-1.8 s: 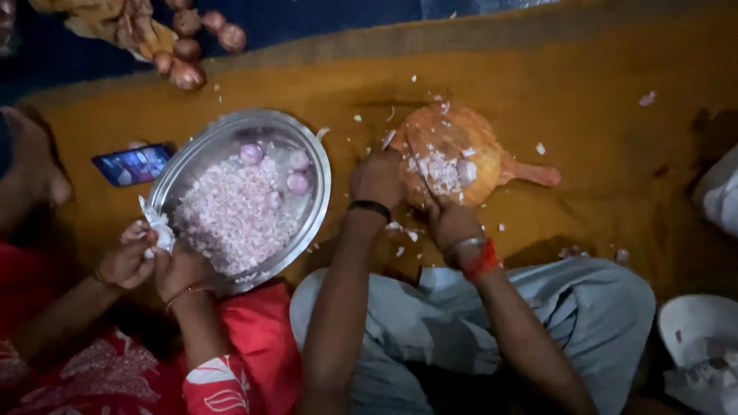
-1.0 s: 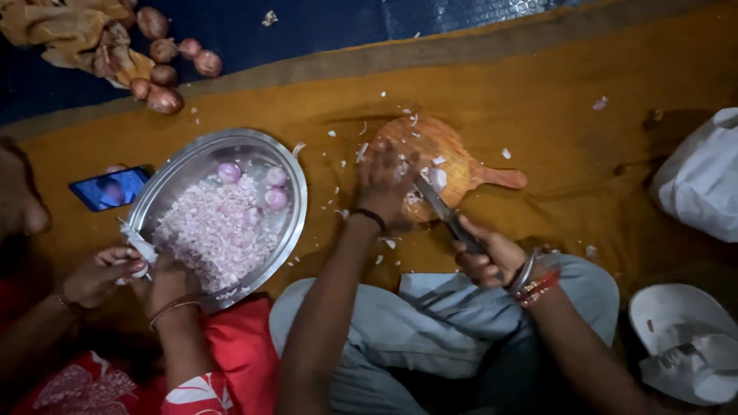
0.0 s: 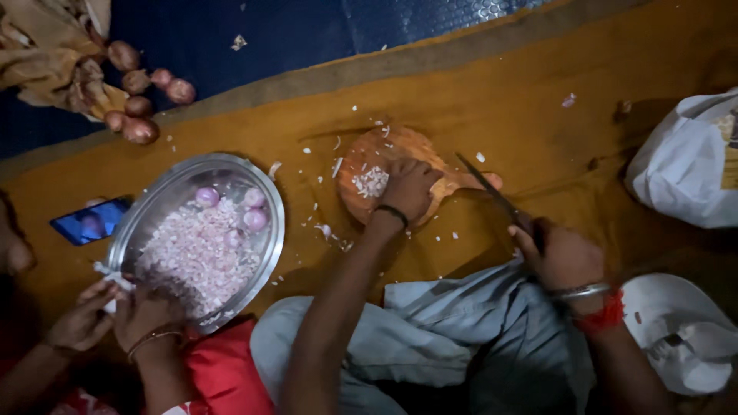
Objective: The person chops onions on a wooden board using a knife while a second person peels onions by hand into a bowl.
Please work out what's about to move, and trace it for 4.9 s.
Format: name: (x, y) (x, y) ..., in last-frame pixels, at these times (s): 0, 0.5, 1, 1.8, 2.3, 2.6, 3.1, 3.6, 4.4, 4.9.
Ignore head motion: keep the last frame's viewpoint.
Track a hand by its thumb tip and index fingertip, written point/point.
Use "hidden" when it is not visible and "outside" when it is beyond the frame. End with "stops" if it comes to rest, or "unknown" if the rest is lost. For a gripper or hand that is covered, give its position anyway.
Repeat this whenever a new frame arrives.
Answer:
kitchen knife: (496, 194) (451, 183) (441, 182) (393, 193) (404, 191) (391, 195) (387, 199) (389, 209) (387, 202) (383, 204)
peeled onion half: (406, 190) (406, 198) (398, 202) (337, 182) (366, 196) (376, 202) stops
small pile of chopped onion: (370, 182) (370, 182) (370, 182) (389, 175) (396, 173) stops
left hand: (426, 194)/(438, 177) (408, 198)/(405, 182) (394, 213)/(393, 194) (347, 193)/(327, 175) (373, 203)/(363, 194) (379, 207)/(375, 195) (374, 197)/(374, 191) (375, 199)/(378, 187) (376, 201)/(375, 190) (375, 200)/(374, 194)
right hand: (512, 231)/(533, 234) (466, 222)/(479, 222) (455, 225)/(464, 222) (402, 229)/(403, 250) (415, 228)/(410, 239) (405, 228)/(408, 235) (391, 222)/(395, 225) (395, 232)/(400, 233) (392, 227)/(404, 235) (390, 227)/(398, 235)

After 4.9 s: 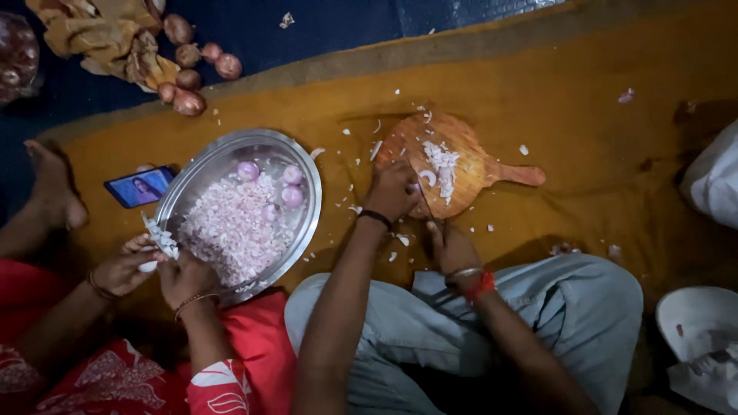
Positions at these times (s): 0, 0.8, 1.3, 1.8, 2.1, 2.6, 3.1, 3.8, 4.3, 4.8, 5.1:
kitchen knife: (421, 194) (416, 186) (416, 188) (412, 170) (414, 188) (421, 187) (436, 193) (445, 200) (452, 206) (480, 204) (506, 187)
peeled onion half: (412, 188) (411, 183) (410, 181) (409, 182) (409, 185) (413, 181) (422, 169) (417, 175) (422, 175) stops
left hand: (415, 189)/(414, 183) (416, 185)/(410, 176) (414, 186)/(408, 181) (413, 188)/(407, 184) (413, 186)/(408, 183) (405, 181)/(407, 176) (419, 197)/(429, 187) (410, 176)/(410, 155) (420, 189)/(427, 180) (419, 192)/(423, 159) (431, 192)/(426, 167)
right hand: (427, 218)/(434, 226) (425, 220)/(430, 222) (423, 223)/(426, 221) (420, 202)/(427, 213) (421, 222)/(427, 230) (441, 218)/(441, 245) (444, 222)/(453, 242) (454, 233)/(467, 244) (468, 236)/(490, 244) (505, 243)/(530, 250) (526, 233)/(555, 241)

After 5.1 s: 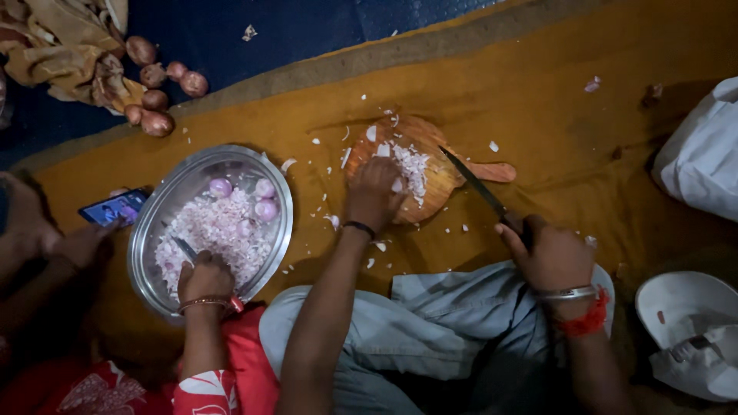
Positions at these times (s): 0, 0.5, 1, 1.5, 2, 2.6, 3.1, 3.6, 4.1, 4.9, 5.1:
kitchen knife: (476, 186) (420, 178) (409, 188) (406, 192) (390, 170) (390, 176) (393, 187) (398, 193) (391, 188) (387, 173) (382, 183)
peeled onion half: (398, 183) (389, 176) (384, 177) stops
left hand: (408, 194)/(400, 170) (398, 181)/(389, 154) (392, 193)/(382, 163) (387, 190)/(383, 179) (386, 193)/(381, 179) (382, 195)/(380, 181) (378, 192)/(379, 187) (379, 191)/(378, 187) (379, 189)/(379, 184) (383, 185)/(389, 177) (381, 191)/(380, 188)
right hand: (497, 229)/(527, 235) (442, 223)/(455, 217) (424, 220)/(430, 243) (421, 223)/(427, 237) (405, 199)/(418, 210) (403, 209)/(411, 214) (402, 209)/(408, 214) (403, 207)/(409, 203) (397, 207)/(401, 205) (392, 208)/(400, 212) (391, 209)/(393, 209)

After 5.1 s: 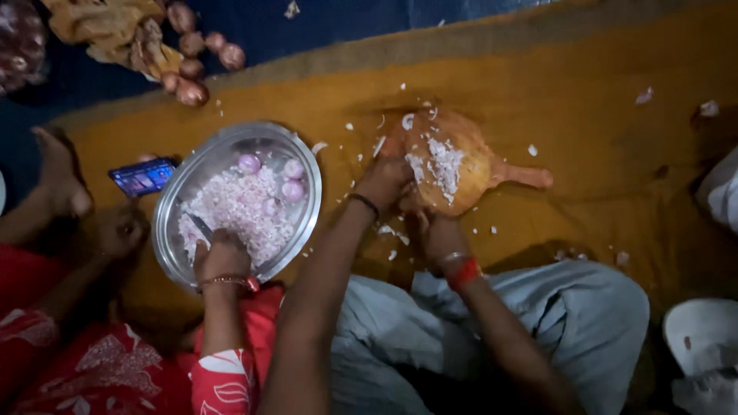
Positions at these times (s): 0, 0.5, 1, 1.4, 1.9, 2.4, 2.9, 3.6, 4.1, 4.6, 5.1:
kitchen knife: (412, 175) (414, 171) (413, 181) (409, 183) (402, 167) (409, 188) (402, 181) (419, 174) (415, 178) (429, 187) (421, 179)
left hand: (409, 184)/(408, 180) (406, 176)/(411, 175) (406, 188)/(410, 180) (399, 184)/(401, 181) (399, 191)/(405, 185) (401, 194)/(405, 189) (401, 195)/(403, 193) (389, 185)/(387, 170) (401, 195)/(398, 180) (410, 196)/(411, 174) (407, 196)/(409, 195)
right hand: (419, 203)/(420, 203) (417, 206)/(422, 213) (417, 209)/(420, 209) (418, 210)/(421, 211) (415, 220)/(420, 224) (416, 213)/(423, 213) (418, 218)/(422, 222) (430, 221)/(432, 223) (426, 213)/(432, 215) (445, 222)/(458, 231) (437, 215)/(438, 205)

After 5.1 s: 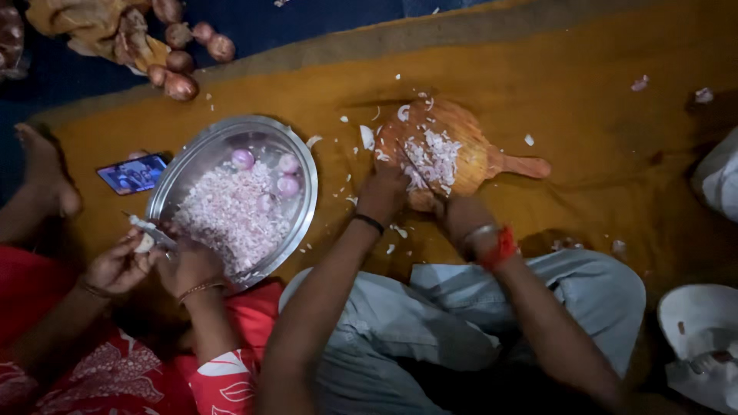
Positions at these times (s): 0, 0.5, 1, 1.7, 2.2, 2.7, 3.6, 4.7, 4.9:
kitchen knife: (416, 171) (425, 185) (409, 171) (418, 186) (421, 172) (429, 181) (428, 168) (413, 172) (414, 171)
left hand: (402, 188)/(404, 187) (401, 191)/(401, 179) (408, 191)/(405, 183) (402, 188)/(402, 189) (401, 189)/(404, 187) (400, 183)/(404, 179) (397, 186)/(411, 170) (403, 187)/(403, 186) (405, 189)/(406, 189)
right hand: (433, 206)/(433, 197) (435, 208)/(447, 212) (421, 202)/(429, 205) (433, 215)/(445, 218) (432, 219)/(439, 224) (438, 213)/(444, 210) (444, 205)/(453, 211) (425, 205)/(431, 204) (427, 209)/(433, 208)

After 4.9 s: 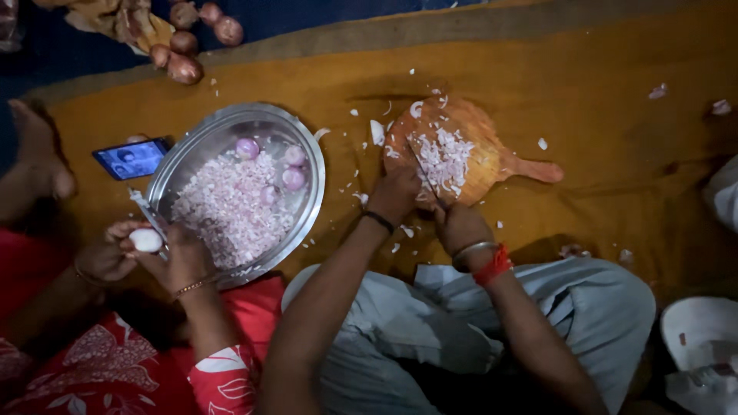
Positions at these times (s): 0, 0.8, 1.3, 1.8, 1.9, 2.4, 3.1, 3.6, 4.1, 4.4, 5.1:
kitchen knife: (423, 172) (419, 191) (416, 169) (417, 188) (413, 190) (413, 173) (417, 172) (429, 165) (429, 169) (428, 168) (433, 173)
left hand: (413, 189)/(414, 189) (414, 191)/(420, 183) (407, 193)/(402, 190) (408, 183)/(404, 180) (410, 184)/(403, 173) (398, 177)/(397, 166) (393, 173)/(400, 163) (398, 168)/(404, 161) (407, 175)/(414, 168) (409, 178)/(415, 173) (420, 168)/(419, 169)
right hand: (434, 210)/(440, 209) (429, 216)/(438, 215) (426, 218)/(436, 226) (424, 217)/(432, 221) (425, 217)/(436, 217) (416, 221)/(425, 229) (433, 216)/(447, 230) (439, 199)/(449, 206) (441, 204)/(450, 212) (436, 208)/(444, 216) (439, 211)/(450, 223)

